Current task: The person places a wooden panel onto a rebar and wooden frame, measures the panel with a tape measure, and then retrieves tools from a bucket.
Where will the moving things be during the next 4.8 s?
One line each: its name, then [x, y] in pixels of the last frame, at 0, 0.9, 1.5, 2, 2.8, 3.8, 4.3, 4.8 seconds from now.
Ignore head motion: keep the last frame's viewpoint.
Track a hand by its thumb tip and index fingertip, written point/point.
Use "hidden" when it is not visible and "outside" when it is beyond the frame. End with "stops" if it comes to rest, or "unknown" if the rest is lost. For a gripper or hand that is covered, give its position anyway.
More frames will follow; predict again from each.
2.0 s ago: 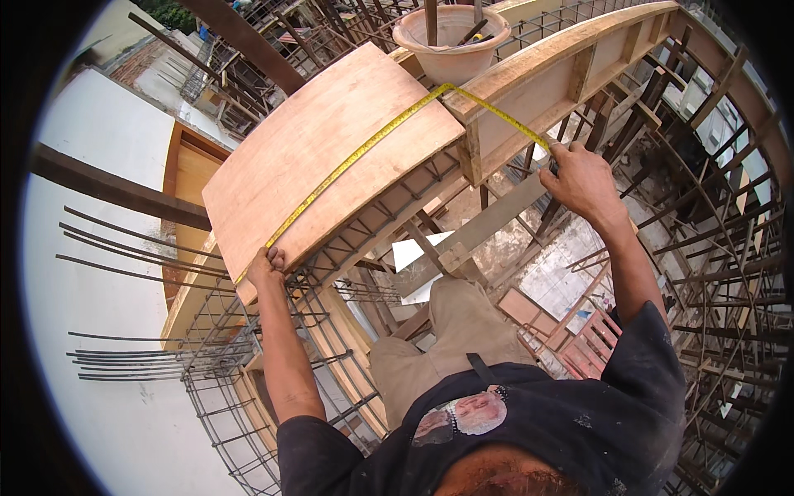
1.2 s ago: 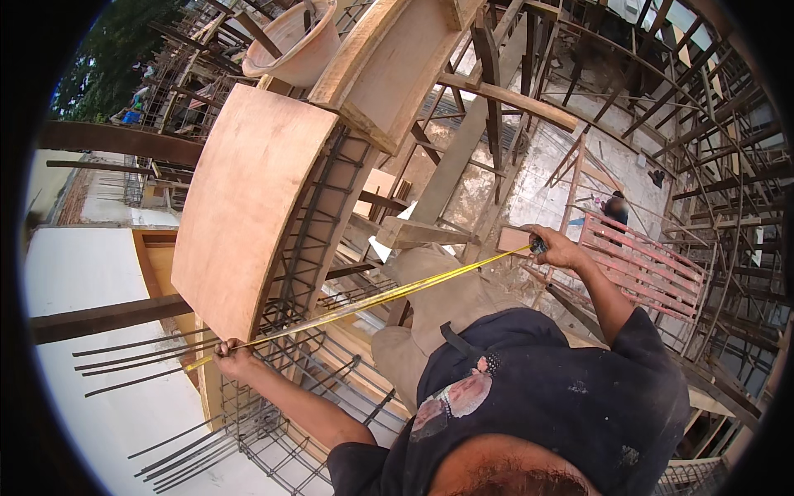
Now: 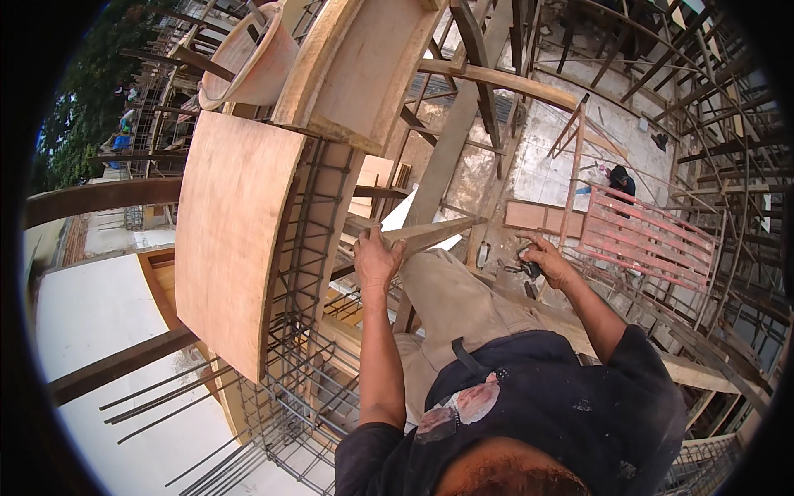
yellow tape measure with black case: [530, 267] hidden hidden hidden hidden hidden [533, 247] [529, 274]
left hand: [397, 239]/[378, 225] [400, 236]/[387, 236] [397, 234]/[385, 239] [399, 236]/[389, 240] [394, 236]/[387, 241] [399, 229]/[386, 236] [403, 222]/[390, 227] [409, 223]/[390, 208]
right hand: [520, 259]/[517, 240] [553, 112]/[558, 93] [557, 106]/[558, 95] [558, 106]/[560, 89] [558, 108]/[559, 88] [557, 109]/[562, 91] [524, 233]/[523, 234] [525, 257]/[521, 257]

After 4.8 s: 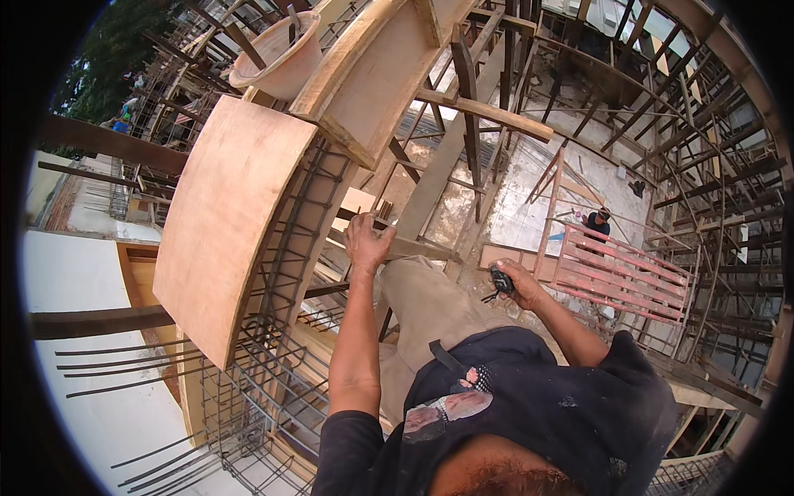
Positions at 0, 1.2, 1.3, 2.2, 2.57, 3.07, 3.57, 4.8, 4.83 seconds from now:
yellow tape measure with black case: [501, 281] [465, 278] [468, 272] [471, 274] [440, 278] [427, 289] [425, 286] [412, 303] [414, 304]
left hand: [391, 230]/[374, 216] [338, 362]/[324, 358] [301, 390]/[286, 388] [401, 318]/[404, 312] [314, 415]/[284, 418] [318, 420]/[283, 423] stops
right hand: [497, 264]/[493, 267] [484, 279]/[465, 263] [494, 264]/[478, 249] [471, 286]/[455, 267] [431, 281]/[424, 269] [413, 281]/[410, 280] [413, 278]/[410, 278] [398, 297]/[397, 294] [398, 297]/[397, 294]

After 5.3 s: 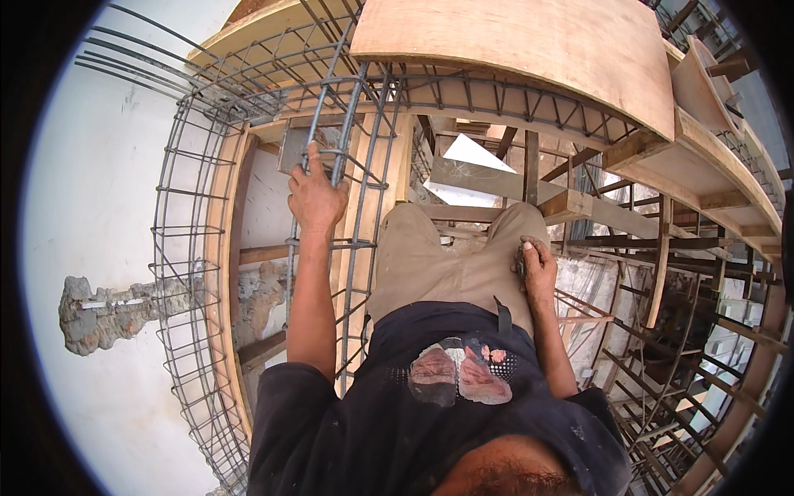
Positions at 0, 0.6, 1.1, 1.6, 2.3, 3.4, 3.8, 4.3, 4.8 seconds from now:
yellow tape measure with black case: [524, 257] [530, 261] [540, 251] [687, 230] [736, 86] hidden hidden hidden hidden
left hand: [340, 182]/[310, 143] [346, 181]/[312, 140] [342, 184]/[309, 142] [339, 185]/[307, 143] [328, 193]/[299, 149] [328, 179]/[299, 137] [314, 160]/[289, 128] [320, 162]/[291, 131] [328, 175]/[297, 136]
right hand: [528, 244]/[523, 238] [540, 245]/[535, 234] [528, 260]/[549, 230] [676, 235]/[699, 210] [730, 86]/[740, 83] [529, 334]/[533, 335] [465, 376]/[474, 379] [466, 372]/[474, 372] [518, 341]/[522, 339]

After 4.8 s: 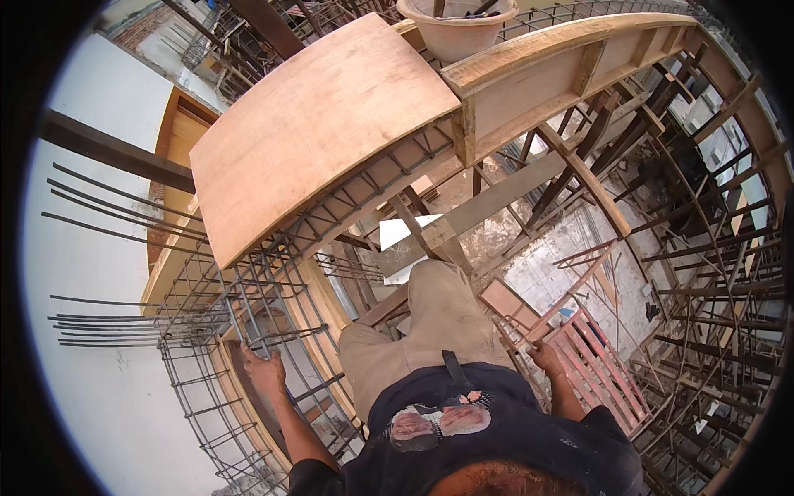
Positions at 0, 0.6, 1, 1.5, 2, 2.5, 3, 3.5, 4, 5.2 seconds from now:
left hand: [275, 356]/[238, 344] [283, 360]/[249, 348] [279, 360]/[252, 346] [279, 357]/[244, 343] [342, 435]/[294, 428] [351, 449]/[334, 440] [354, 436]/[343, 432] [340, 404]/[334, 404] [357, 408]/[345, 403] [625, 416]/[616, 410]
right hand: [525, 352]/[531, 345] [415, 232]/[425, 218] [416, 230]/[426, 216] [415, 230]/[426, 221] [419, 230]/[430, 221] [437, 228]/[445, 221] [397, 242]/[400, 217] [382, 491]/[364, 493] [381, 470]/[361, 476] [378, 472]/[376, 465]

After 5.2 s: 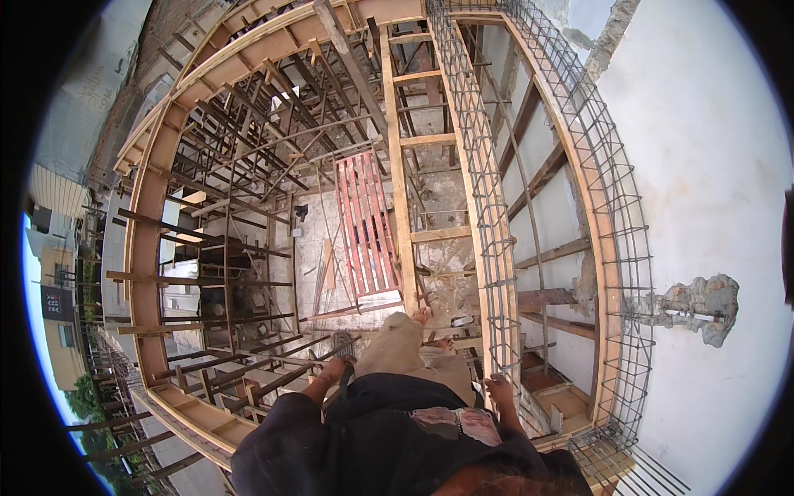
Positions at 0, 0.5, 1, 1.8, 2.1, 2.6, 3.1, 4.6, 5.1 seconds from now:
left hand: [351, 365]/[355, 361] [363, 341]/[362, 338] [325, 111]/[321, 109] [316, 14]/[312, 14] [310, 16]/[312, 22] [313, 30]/[318, 42] [340, 27]/[340, 36] [357, 3]/[355, 8] [349, 14]/[348, 19]
right hand: [487, 380]/[492, 376] [526, 341]/[528, 340] [513, 264]/[516, 265] [472, 131]/[473, 135] [464, 77]/[467, 81] [440, 40]/[442, 44] [413, 15]/[417, 17] [411, 4]/[415, 7] [386, 10]/[395, 16]

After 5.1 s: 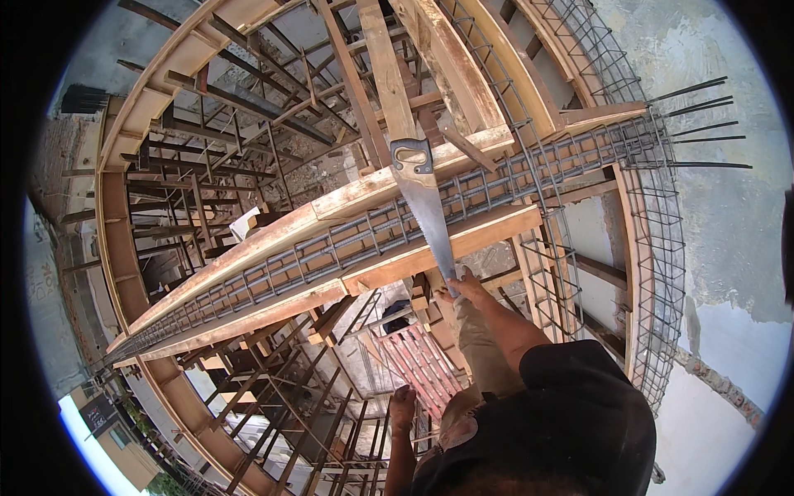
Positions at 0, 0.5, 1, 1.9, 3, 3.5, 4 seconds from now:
hand saw: [423, 201] [428, 203] [418, 207] [349, 365] [414, 412] [517, 479] [622, 395]
left hand: [413, 390]/[408, 384] [410, 359]/[407, 353] [410, 316]/[408, 311] [373, 383]/[368, 375] [444, 450]/[441, 437] [498, 468]/[496, 458] [600, 416]/[596, 407]
right hand: [451, 276]/[463, 266] [443, 277]/[447, 274] [424, 281]/[427, 274] [423, 381]/[416, 362] [448, 399]/[436, 391] [465, 495]/outside outside

